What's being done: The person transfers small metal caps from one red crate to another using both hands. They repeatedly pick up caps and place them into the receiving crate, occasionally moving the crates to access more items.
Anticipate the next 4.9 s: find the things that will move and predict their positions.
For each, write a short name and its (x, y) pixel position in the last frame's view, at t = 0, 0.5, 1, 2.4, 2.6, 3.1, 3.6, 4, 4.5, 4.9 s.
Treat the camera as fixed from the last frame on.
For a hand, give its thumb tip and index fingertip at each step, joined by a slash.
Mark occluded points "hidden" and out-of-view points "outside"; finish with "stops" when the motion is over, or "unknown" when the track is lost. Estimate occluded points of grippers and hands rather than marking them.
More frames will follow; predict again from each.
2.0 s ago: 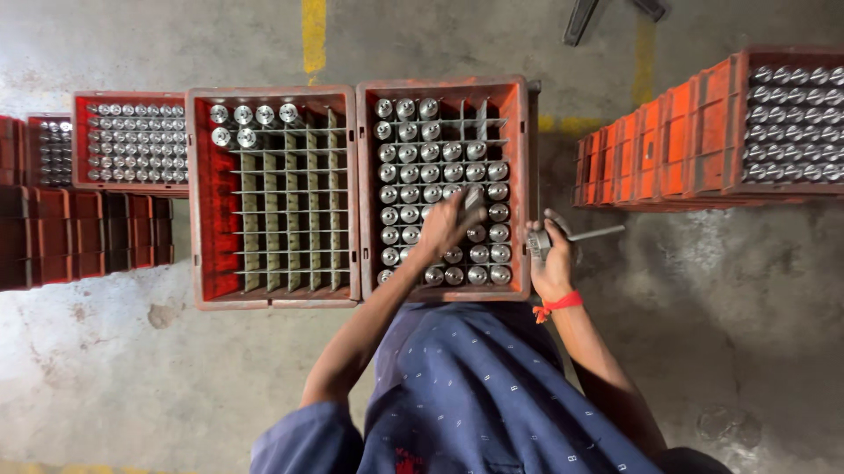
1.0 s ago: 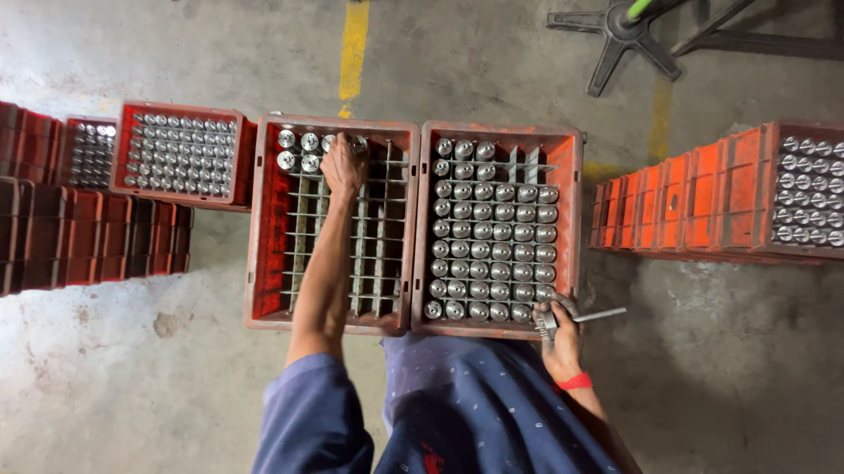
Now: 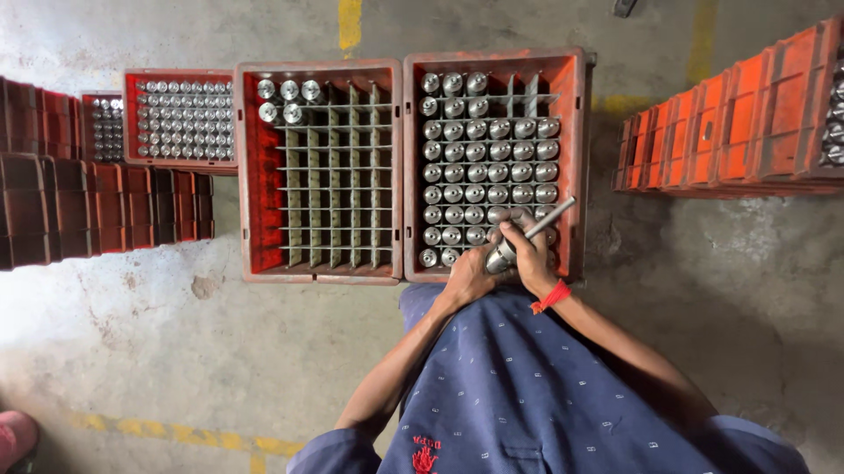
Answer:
metal gauge tool with rod handle: (524, 237) (555, 229) (602, 227) (526, 225) (521, 226) (592, 214) (579, 236) (559, 256) (549, 258) (525, 223)
shiny metal cap: (498, 259) (529, 247) (493, 109) (501, 107) stops
shiny metal cap: (291, 113) (291, 113) (291, 113) (448, 225) (489, 251) (498, 204) (524, 106) stops
shiny metal cap: (268, 112) (268, 112) (268, 112) (268, 112) (268, 112) (268, 112) (268, 112) (271, 117) (275, 156) (482, 247)
left hand: (510, 275)/(499, 249) (536, 269)/(524, 246) (485, 121)/(500, 88) (469, 233)/(461, 221) (502, 265)/(491, 246) (517, 220)/(494, 193) (478, 137)/(487, 104) (299, 122)/(263, 101) (310, 167)/(289, 150) (489, 259)/(484, 242)
right hand: (502, 226)/(498, 221) (534, 215)/(532, 207) (591, 207)/(592, 199) (507, 213)/(502, 205) (503, 213)/(501, 206) (578, 196)/(575, 189) (565, 219)/(562, 212) (573, 225)/(559, 237) (536, 242)/(526, 240) (506, 208)/(504, 202)

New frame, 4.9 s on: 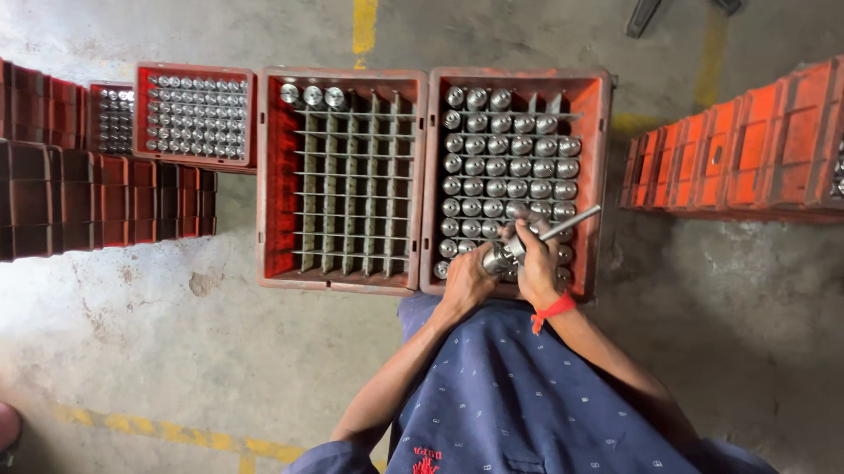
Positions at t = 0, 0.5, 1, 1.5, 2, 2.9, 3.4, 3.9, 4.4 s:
metal gauge tool with rod handle: (537, 238) (552, 256) (631, 240) (608, 266) (585, 278) (538, 258) (624, 239) (613, 271) (591, 299)
shiny metal cap: (496, 261) (525, 272) (538, 158) (573, 123) stops
shiny metal cap: (335, 96) (335, 96) (335, 96) (335, 96) (342, 100) (508, 280) (504, 133) (524, 100) (524, 100)
left hand: (498, 272)/(494, 254) (525, 285)/(516, 266) (540, 174)/(522, 139) (448, 140)/(441, 118) (357, 102)/(334, 77) (524, 296)/(514, 279) (507, 152)/(494, 111) (414, 129)/(398, 100) (336, 101)/(313, 82)
right hand: (519, 223)/(517, 216) (532, 238)/(529, 232) (624, 220)/(623, 211) (636, 246)/(614, 244) (580, 261)/(565, 266) (512, 246)/(506, 239) (620, 215)/(616, 207) (638, 246)/(620, 247) (588, 277)/(572, 282)

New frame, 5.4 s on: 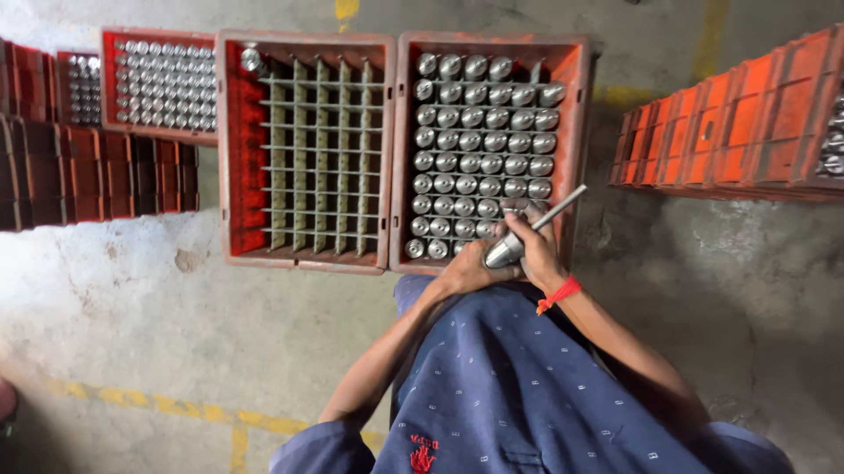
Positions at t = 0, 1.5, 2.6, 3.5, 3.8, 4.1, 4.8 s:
metal gauge tool with rod handle: (531, 229) (587, 280) (533, 225) (612, 266) (524, 251) (509, 298) (526, 280)
red plastic crate with dividers: (487, 155) (487, 155) (487, 155) (487, 155) (487, 155) (487, 159) (498, 177)
shiny metal cap: (498, 95) (498, 95) (498, 95) (498, 95) (498, 95) (498, 95) (492, 120)
shiny metal cap: (500, 68) (500, 68) (500, 68) (500, 68) (500, 68) (500, 68) (486, 98)
shiny metal cap: (501, 254) (525, 68) (525, 68) (525, 68) (525, 68) (525, 68) (510, 88)
shiny metal cap: (251, 58) (252, 62) (496, 252) (554, 71) (554, 71) (554, 71) (539, 79)
left hand: (517, 275)/(510, 250) (265, 61)/(241, 39) (511, 269)/(498, 246) (512, 107)/(509, 76) (515, 238)/(516, 191) (433, 289)/(437, 254) (480, 282)/(489, 266)
right hand: (513, 216)/(508, 209) (588, 259)/(571, 261) (512, 211)/(511, 203) (613, 238)/(603, 230) (496, 264)/(500, 257) (494, 280)/(481, 287) (501, 254)/(495, 253)

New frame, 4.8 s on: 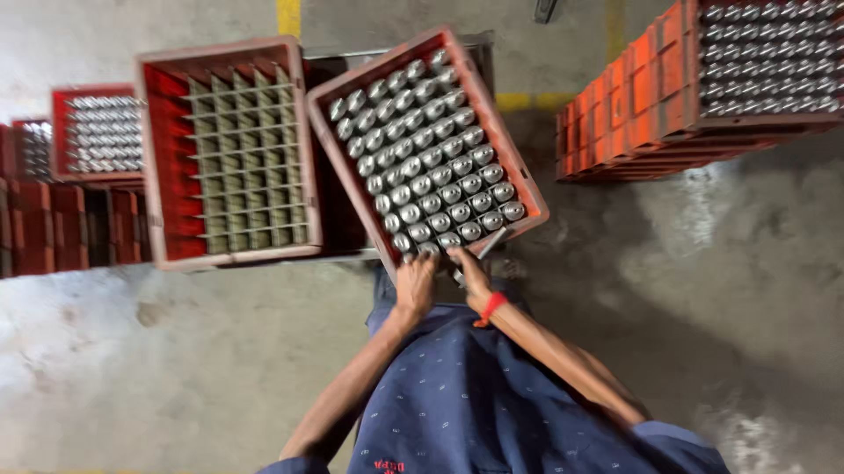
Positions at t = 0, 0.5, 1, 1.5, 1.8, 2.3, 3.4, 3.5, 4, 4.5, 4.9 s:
metal gauge tool with rod handle: (473, 259) (595, 183) (571, 199) hidden hidden hidden outside outside (602, 230) (502, 282) (418, 202)
red plastic crate with dividers: (425, 158) (477, 210) (467, 235) (498, 245) (571, 204) (745, 150) (794, 43) stops
shiny metal cap: (455, 99) (429, 164) (423, 182) (449, 201) (514, 163) (703, 87) outside outside hidden hidden hidden
shiny metal cap: (404, 100) (417, 216) (421, 228) (448, 239) (517, 208) (679, 131) (712, 49) (712, 49) hidden hidden hidden
shiny metal cap: (425, 90) (414, 193) (413, 210) (441, 225) (505, 191) (679, 109) (716, 24) (716, 24) hidden hidden hidden
shiny metal cap: (446, 79) (406, 167) (401, 184) (430, 205) (494, 167) (681, 85) outside outside hidden hidden hidden
shiny metal cap: (396, 82) (402, 160) (407, 235) (516, 190) (573, 166) (658, 131) (691, 50) (691, 50) hidden hidden hidden
shiny metal cap: (415, 71) (394, 200) (397, 216) (429, 233) (492, 196) (659, 109) (689, 28) (689, 28) hidden hidden hidden
shiny metal cap: (439, 59) (388, 172) (387, 188) (416, 210) (480, 172) (660, 83) outside outside hidden hidden hidden
left hand: (433, 271)/(439, 254) (380, 213)/(352, 225) (368, 251)/(370, 258) (402, 277)/(404, 282) (469, 231)/(461, 244) (645, 124)/(610, 131) (624, 110)/(580, 120) (577, 179)/(540, 195) (519, 330)/(520, 338) (435, 312)/(431, 267) (382, 309)/(363, 310)
right hand: (445, 237)/(442, 239) (560, 198)/(568, 194) (552, 220)/(564, 217) (583, 228)/(594, 228) (667, 191)/(670, 189) (831, 164)/(838, 173) outside outside (594, 244)/(598, 249) (498, 298)/(499, 288) (377, 197)/(383, 214)

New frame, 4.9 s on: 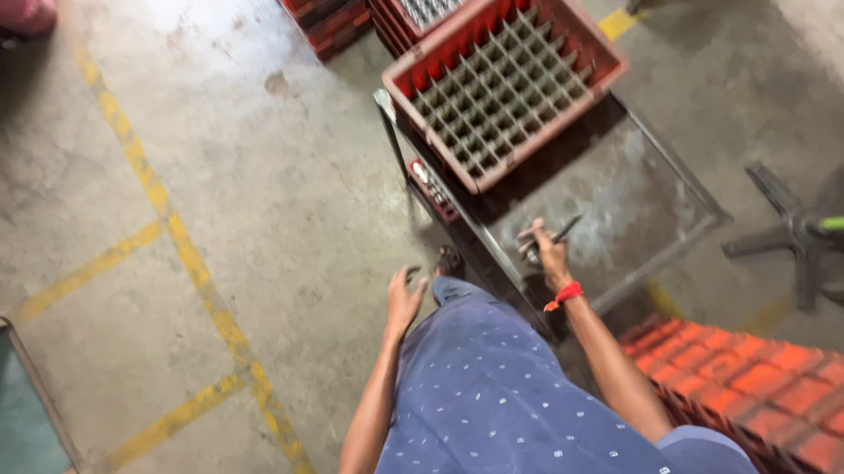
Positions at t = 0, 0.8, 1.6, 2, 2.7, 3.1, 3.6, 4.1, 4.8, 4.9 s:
metal gauge tool with rod handle: (546, 244) (602, 289) (630, 312) (628, 313) (403, 210) (354, 154) (380, 98) (436, 53) hidden hidden
red plastic crate with dividers: (502, 87) (576, 187) (606, 220) (605, 219) (603, 229) stops
left hand: (433, 269)/(420, 254) (473, 193)/(477, 159) (498, 222)/(508, 190) (504, 221)/(507, 188) (294, 232)/(288, 235) (263, 122)/(285, 143) (320, 56)/(314, 63) (333, 48)/(329, 52) (365, 16)/(362, 12) (370, 9)/(367, 5)
right hand: (530, 208)/(514, 222) (591, 252)/(605, 273) (623, 281)/(617, 304) (632, 286)/(628, 310) (382, 197)/(388, 202) (334, 146)/(342, 158) (358, 72)/(369, 95) (433, 23)/(419, 57) (422, 36)/(421, 55) (418, 34)/(416, 53)

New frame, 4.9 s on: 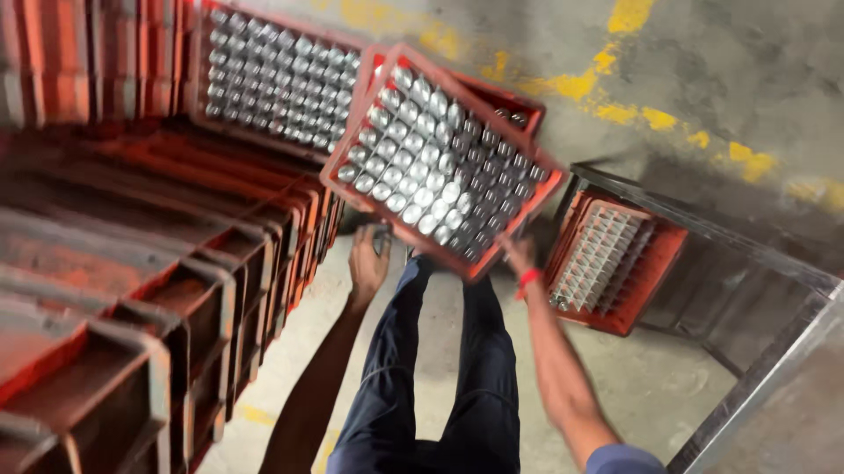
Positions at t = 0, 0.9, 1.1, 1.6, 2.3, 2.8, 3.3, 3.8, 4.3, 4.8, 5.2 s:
metal gauge tool with rod handle: hidden hidden (588, 464) outside outside outside outside outside outside outside outside
red plastic crate full of metal caps: (442, 162) (454, 300) (459, 404) (680, 461) outside outside outside outside (824, 429) (783, 401) (783, 401)
left hand: (393, 226)/(380, 215) (370, 245)/(352, 228) (349, 318)/(344, 301) (623, 344)/(570, 319) outside outside (688, 411)/(644, 385) (661, 391)/(663, 359) outside/(766, 473) outside outside
right hand: (481, 213)/(487, 225) (508, 340)/(508, 339) (536, 473)/(540, 473) outside outside (708, 471)/(689, 458) (701, 473)/(670, 461) outside outside outside outside

